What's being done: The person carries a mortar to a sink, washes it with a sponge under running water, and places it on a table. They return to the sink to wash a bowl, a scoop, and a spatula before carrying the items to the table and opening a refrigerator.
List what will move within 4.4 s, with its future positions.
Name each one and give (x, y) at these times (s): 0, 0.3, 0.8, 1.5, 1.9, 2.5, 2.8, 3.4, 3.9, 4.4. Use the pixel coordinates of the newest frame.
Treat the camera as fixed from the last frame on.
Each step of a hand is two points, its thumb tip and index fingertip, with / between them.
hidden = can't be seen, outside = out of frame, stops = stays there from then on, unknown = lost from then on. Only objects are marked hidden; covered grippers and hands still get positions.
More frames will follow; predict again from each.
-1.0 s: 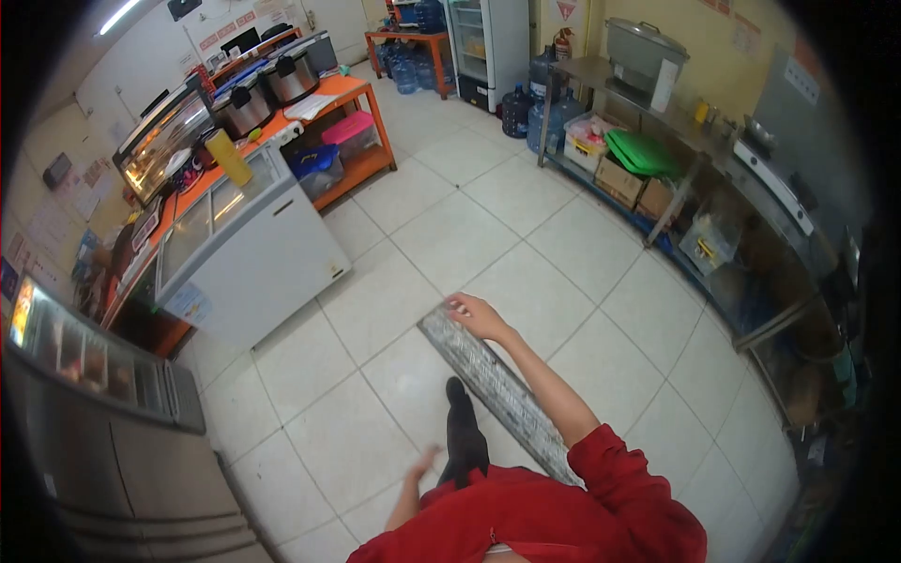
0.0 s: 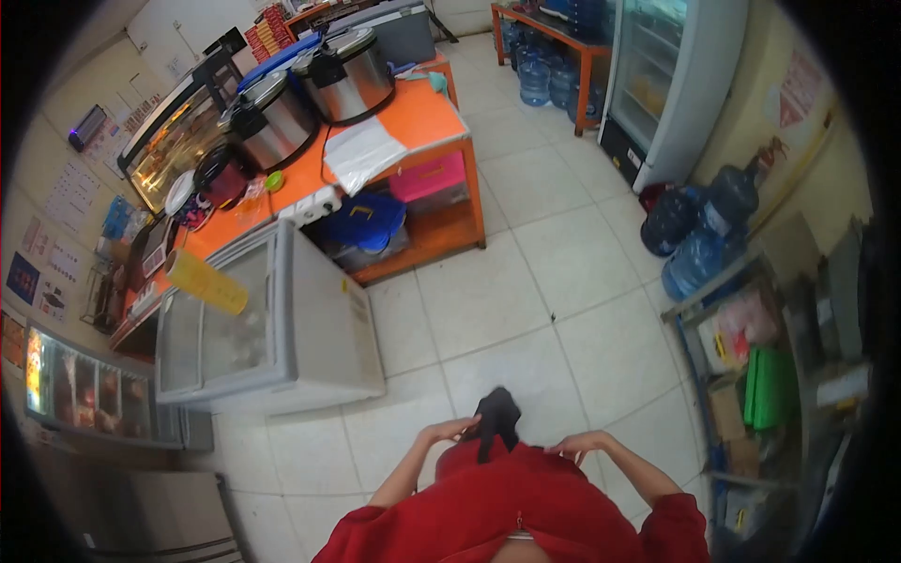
glass refrigerator door: (646, 73) (646, 73) (646, 73) (646, 73) (677, 62) (658, 72) (663, 96) (654, 66) (653, 79) hidden
left hand: (479, 423)/(478, 425) (511, 274)/(509, 285) (531, 155)/(530, 160) (492, 107)/(491, 111) (490, 55)/(491, 58) (487, 73)/(486, 75) (494, 62)/(493, 63) (494, 70)/(492, 72) (499, 62)/(499, 66) (473, 51)/(473, 54)
right hand: (546, 446)/(552, 451) (561, 258)/(564, 268) (577, 136)/(578, 145) (602, 25)/(610, 24) (616, 12)/(620, 16) (596, 22)/(601, 26) (604, 36)/(611, 40) (592, 18)/(597, 21) (613, 26)/(618, 25) (495, 33)/(498, 34)

